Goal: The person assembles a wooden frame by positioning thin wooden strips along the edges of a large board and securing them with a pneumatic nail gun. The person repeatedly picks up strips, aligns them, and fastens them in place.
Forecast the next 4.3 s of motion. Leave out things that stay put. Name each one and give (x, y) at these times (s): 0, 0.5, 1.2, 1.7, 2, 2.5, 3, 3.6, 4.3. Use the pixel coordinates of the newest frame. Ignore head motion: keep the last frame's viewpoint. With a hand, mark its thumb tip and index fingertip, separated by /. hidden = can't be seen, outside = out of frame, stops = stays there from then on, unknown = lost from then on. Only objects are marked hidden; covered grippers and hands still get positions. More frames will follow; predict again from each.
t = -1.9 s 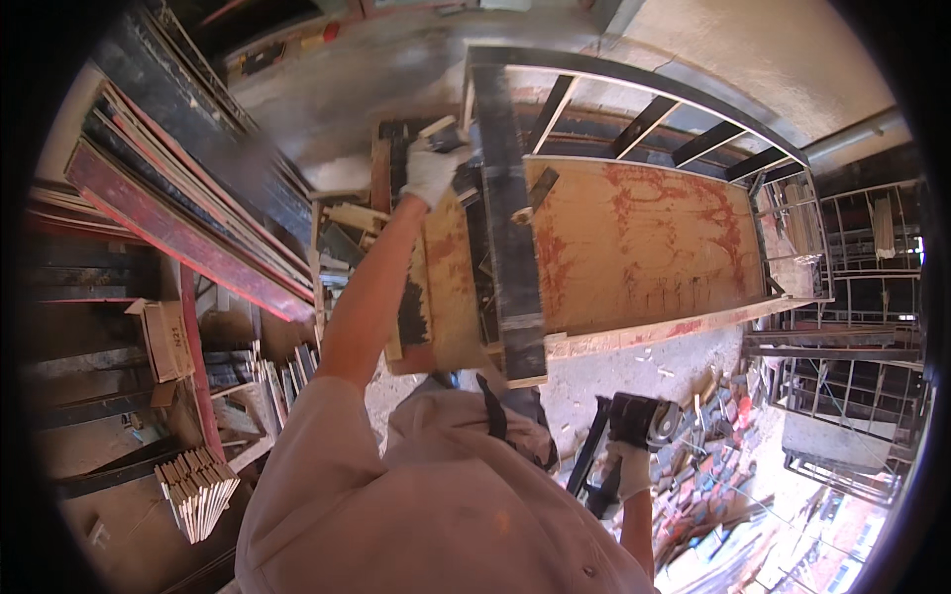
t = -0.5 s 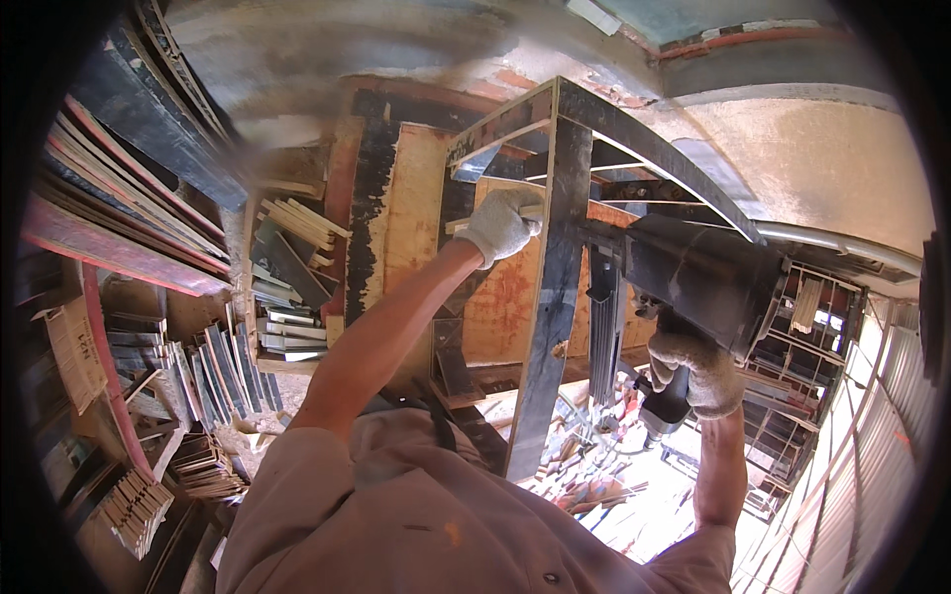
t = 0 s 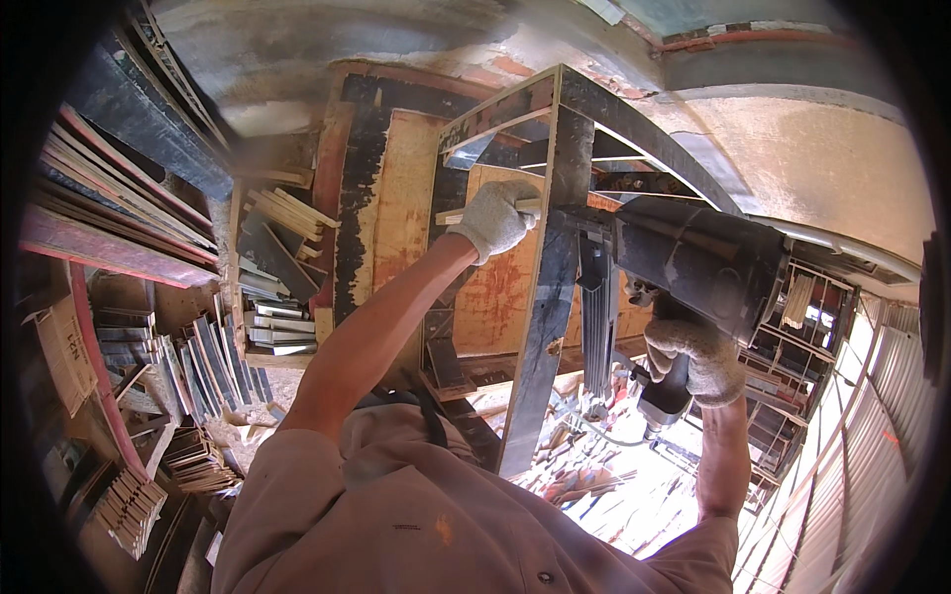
black pneumatic nail gun: (681, 279) (682, 276) (684, 275) (683, 330) (626, 426) (592, 432) (591, 438) (588, 455) (611, 445)
short black-faced wooden strip: hidden hidden hidden hidden hidden (457, 260) (454, 328) (468, 308) (472, 334)
left hand: (535, 215)/(538, 207) (531, 215)/(534, 207) (524, 212)/(534, 201) (475, 247)/(465, 221) (446, 291)/(440, 262) (438, 286)/(441, 259) (443, 352)/(438, 317) (482, 318)/(473, 308) (496, 343)/(501, 332)
right hand: (654, 340)/(655, 313) (651, 333)/(649, 308) (656, 326)/(653, 329) (656, 371)/(654, 371) (604, 461)/(597, 450) (572, 454)/(568, 460) (567, 461)/(570, 470) (565, 472)/(567, 484) (584, 471)/(580, 473)

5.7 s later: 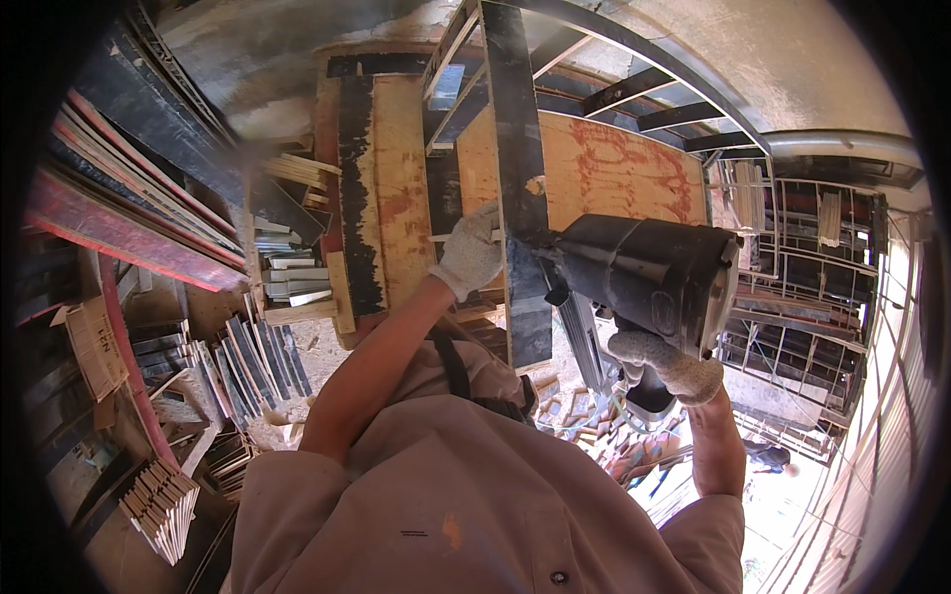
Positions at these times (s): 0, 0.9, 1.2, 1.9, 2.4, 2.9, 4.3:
black pneumatic nail gun: (642, 282) (642, 284) (643, 288) (643, 275) (669, 264) (554, 227) hidden
left hand: (506, 234)/(520, 210) (504, 229)/(521, 214) (509, 229)/(521, 216) (504, 235)/(511, 215) (465, 238)/(464, 212) (511, 217)/(489, 205) outside
right hand: (618, 339)/(622, 311) (620, 347)/(624, 324) (615, 346)/(611, 311) (626, 339)/(622, 325) (645, 298)/(646, 301) (554, 248)/(546, 240) outside

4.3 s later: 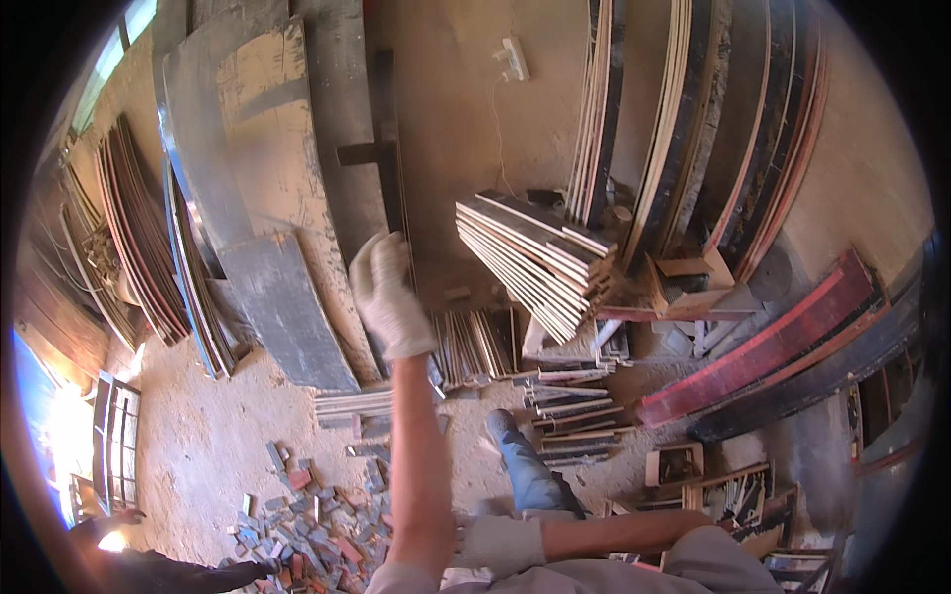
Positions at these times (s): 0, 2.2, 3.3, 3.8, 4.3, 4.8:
small black portable speaker: hidden (286, 313) (369, 304) (407, 254) (464, 229) (477, 185)
left hand: (388, 241)/(391, 233) (307, 289)/(285, 318) (343, 325)/(358, 304) (409, 274)/(396, 256) (472, 236)/(447, 230) (486, 252)/(437, 239)
right hand: (464, 564)/(439, 560) (487, 109)/(487, 106) (438, 289)/(431, 274) (436, 250)/(431, 221) (468, 232)/(463, 204) (467, 168)/(472, 150)

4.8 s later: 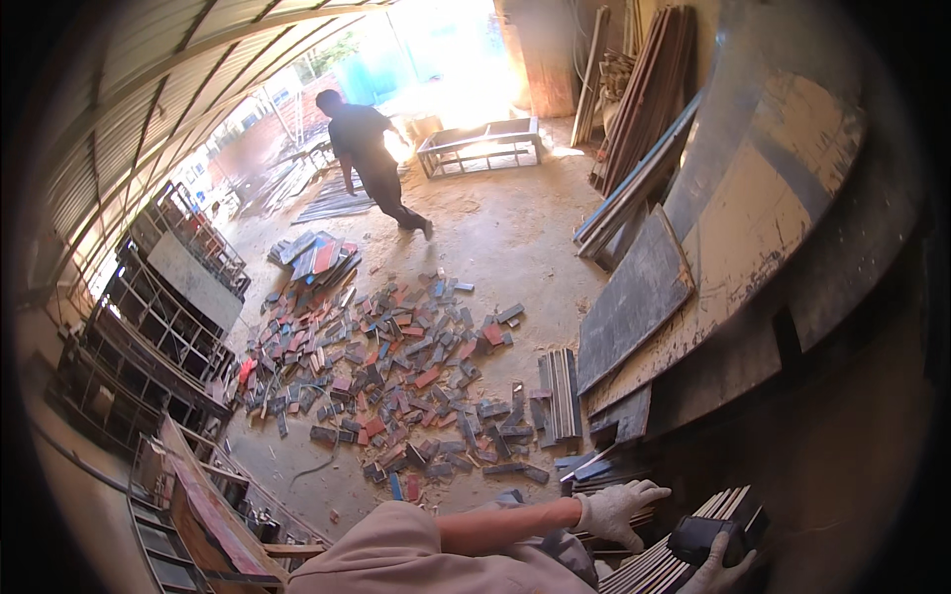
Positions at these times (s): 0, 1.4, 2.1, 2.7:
small black portable speaker: (707, 541) (667, 512) (687, 550) (679, 544)
left hand: (632, 549)/(668, 487) (638, 537)/(656, 482) (652, 570)/(688, 536) (664, 553)/(679, 529)
right hand: (735, 524)/(764, 525) (709, 520)/(724, 505) (693, 576)/(733, 549) (693, 558)/(723, 534)

